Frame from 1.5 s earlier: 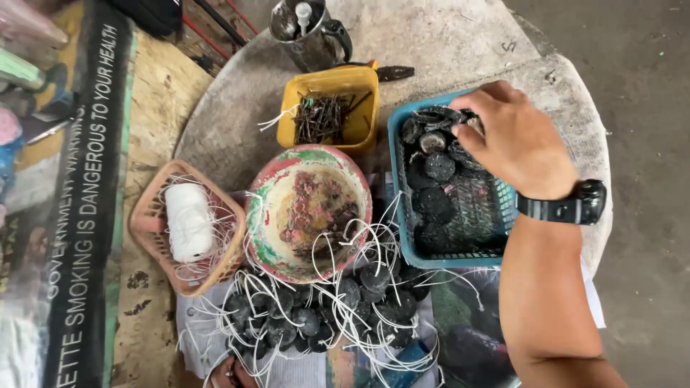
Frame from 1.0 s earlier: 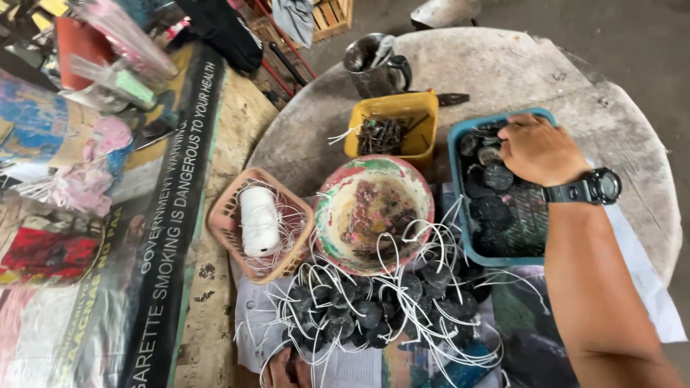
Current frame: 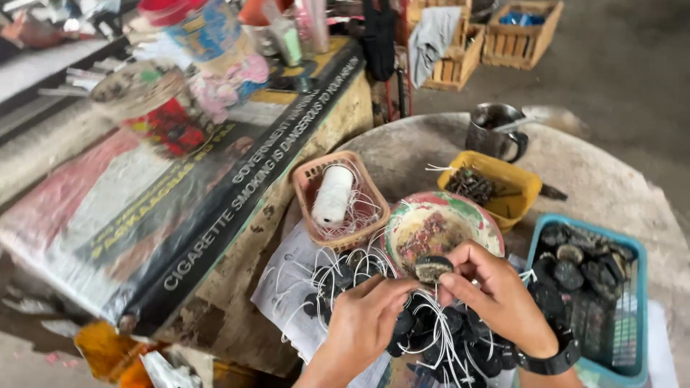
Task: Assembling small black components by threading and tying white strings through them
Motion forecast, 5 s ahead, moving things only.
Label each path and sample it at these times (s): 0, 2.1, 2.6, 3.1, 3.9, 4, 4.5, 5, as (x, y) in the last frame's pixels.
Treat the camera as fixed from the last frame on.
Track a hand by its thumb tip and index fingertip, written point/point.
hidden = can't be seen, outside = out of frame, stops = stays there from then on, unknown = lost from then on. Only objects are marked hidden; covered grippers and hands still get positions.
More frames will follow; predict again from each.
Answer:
black round disc: (433, 268) hidden hidden (371, 337) (423, 293) (424, 292) (431, 304) (407, 312)
white string loop: hidden hidden (341, 172) (497, 254) (431, 287) (420, 286) (443, 293) (440, 298)
right hand: (440, 284)/(445, 285) (362, 219)/(369, 218) (355, 176)/(356, 179) (461, 243)/(454, 239) (460, 256)/(451, 260) (456, 258)/(448, 261) (454, 261)/(452, 262) (447, 257)/(444, 259)

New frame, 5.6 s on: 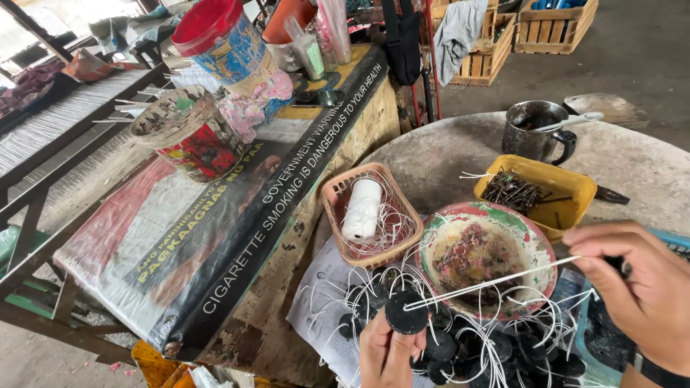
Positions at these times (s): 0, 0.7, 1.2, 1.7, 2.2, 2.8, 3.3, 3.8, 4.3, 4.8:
black round disc: (406, 313) (434, 299) (494, 263) (606, 260) (601, 257) (570, 238) (537, 245) (521, 249) (527, 241) (528, 246)
white string loop: (491, 282) (488, 296) (522, 285) (655, 285) (633, 278) (587, 249) (565, 251) (550, 254) (559, 244) (556, 253)
small rusty nail: hidden hidden hidden hidden hidden (441, 244) (462, 250) (499, 261) (518, 253) (516, 258)
left hand: (410, 316)/(428, 326) (430, 306)/(434, 321) (485, 287)/(489, 289) (467, 266)/(479, 266) (456, 270)/(477, 262) (419, 271)/(440, 262) (450, 290)/(435, 295) (500, 263)/(491, 261) (507, 257)/(509, 251) (503, 258)/(504, 258)
right hand: (579, 257)/(574, 251) (537, 294)/(529, 284) (513, 274)/(498, 258) (632, 270)/(609, 250) (629, 265)/(604, 246) (590, 246)/(574, 226) (558, 251)/(548, 226) (541, 254)/(537, 235) (543, 250)/(543, 230) (546, 256)/(529, 227)

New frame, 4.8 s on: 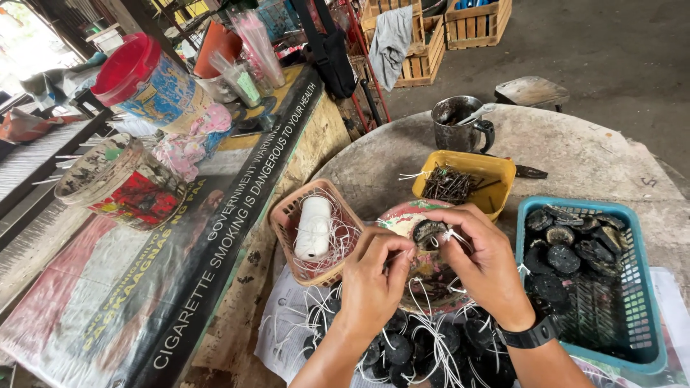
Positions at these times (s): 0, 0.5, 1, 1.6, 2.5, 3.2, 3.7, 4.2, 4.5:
black round disc: (429, 233) (428, 232) (421, 230) (424, 232) (345, 312) (303, 342) hidden hidden hidden
white string loop: (453, 235) (450, 236) (444, 231) (444, 234) (381, 303) hidden hidden hidden hidden
small rusty nail: (417, 247) (414, 246) (402, 247) (407, 243) hidden hidden hidden hidden hidden
left hand: (406, 248)/(408, 248) (405, 252)/(407, 249) (409, 247)/(400, 221) (417, 246)/(404, 258) (332, 319)/(339, 321) (296, 341)/(286, 343) (294, 348)/(293, 333) (359, 304)/(360, 294) (528, 291)/(519, 288)
right hand: (446, 239)/(426, 216) (450, 238)/(425, 213) (434, 239)/(429, 221) (436, 242)/(436, 225) (414, 259)/(401, 263) unknown

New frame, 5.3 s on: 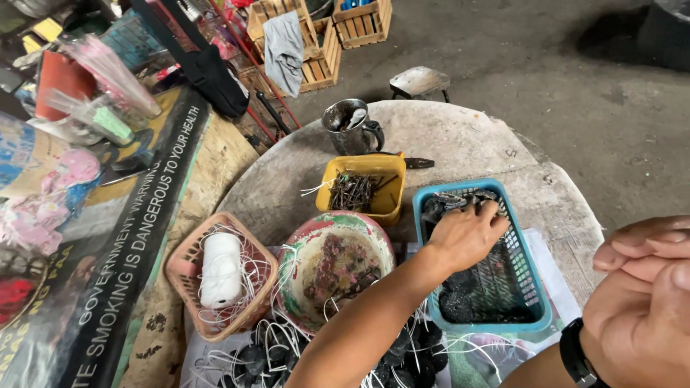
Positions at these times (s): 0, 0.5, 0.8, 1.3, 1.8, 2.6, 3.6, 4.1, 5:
black round disc: hidden hidden (438, 222) (415, 219) (339, 256) outside outside outside outside
white string loop: hidden hidden hidden hidden hidden hidden (193, 290) (244, 361) (311, 370)
left hand: (485, 227)/(493, 222) (464, 224)/(462, 220) (420, 229)/(419, 222) (384, 245)/(387, 239) (337, 264)/(346, 268) outside outside outside outside
right hand: (688, 268)/(649, 245) (606, 207)/(603, 200) (460, 226)/(454, 206) (432, 230)/(440, 212) (361, 258)/(351, 256) (250, 317)/(245, 305) (200, 278)/(207, 280) (250, 320)/(233, 334) (302, 319)/(299, 334)

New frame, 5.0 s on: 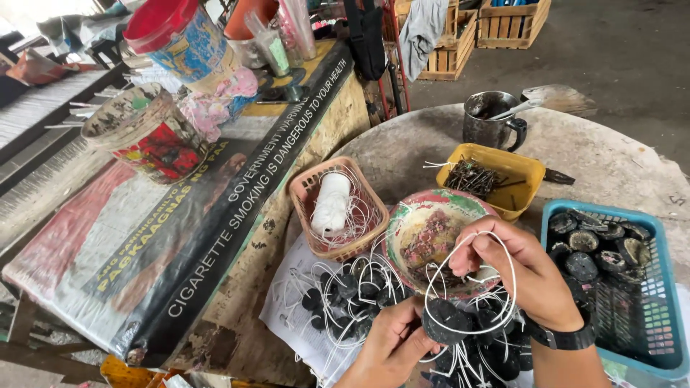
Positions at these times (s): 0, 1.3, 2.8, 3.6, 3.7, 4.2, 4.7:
black round disc: (444, 321) (427, 308) (547, 231) (514, 214) (510, 215) (507, 214) (506, 224)
white string loop: (470, 282) (499, 265) (576, 206) (534, 216) (531, 216) (521, 224) (519, 229)
left hand: (438, 328)/(438, 336) (419, 312)/(418, 325) (414, 253)/(416, 261) (481, 235)/(477, 229) (482, 231)/(481, 227) (484, 223)/(482, 220) (488, 231)/(477, 222)
right hand: (479, 239)/(463, 253) (575, 226)/(562, 221) (557, 239)/(549, 221) (530, 218)/(522, 193) (526, 222)/(519, 195) (513, 233)/(507, 203) (514, 231)/(508, 211)

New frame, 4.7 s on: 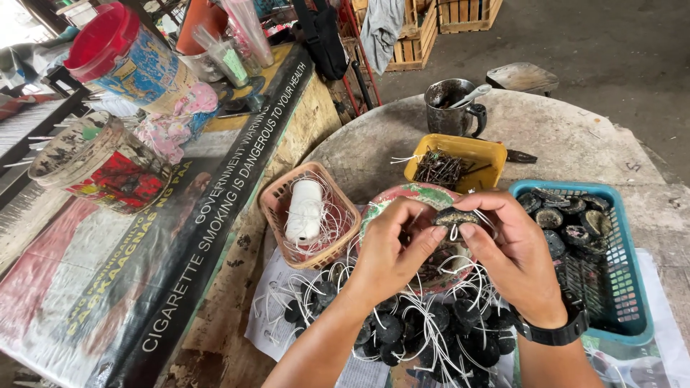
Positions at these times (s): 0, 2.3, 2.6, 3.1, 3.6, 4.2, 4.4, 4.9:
black round disc: (552, 245) (552, 245) (552, 245) (552, 245) (556, 238) (498, 230) (458, 258) (440, 274)
left hand: (440, 229)/(429, 220) (390, 365)/(382, 376) (434, 338)/(436, 342) (378, 351)/(377, 353) (373, 354)/(380, 362) (406, 294)/(423, 294) (425, 276)/(435, 271) (423, 285)/(425, 286)
right hand: (465, 225)/(458, 206) (591, 221)/(589, 197) (624, 214)/(624, 198) (594, 232)/(590, 222) (552, 248)/(545, 232) (518, 217)/(508, 204) (471, 238)/(453, 229) (444, 254)/(433, 252)

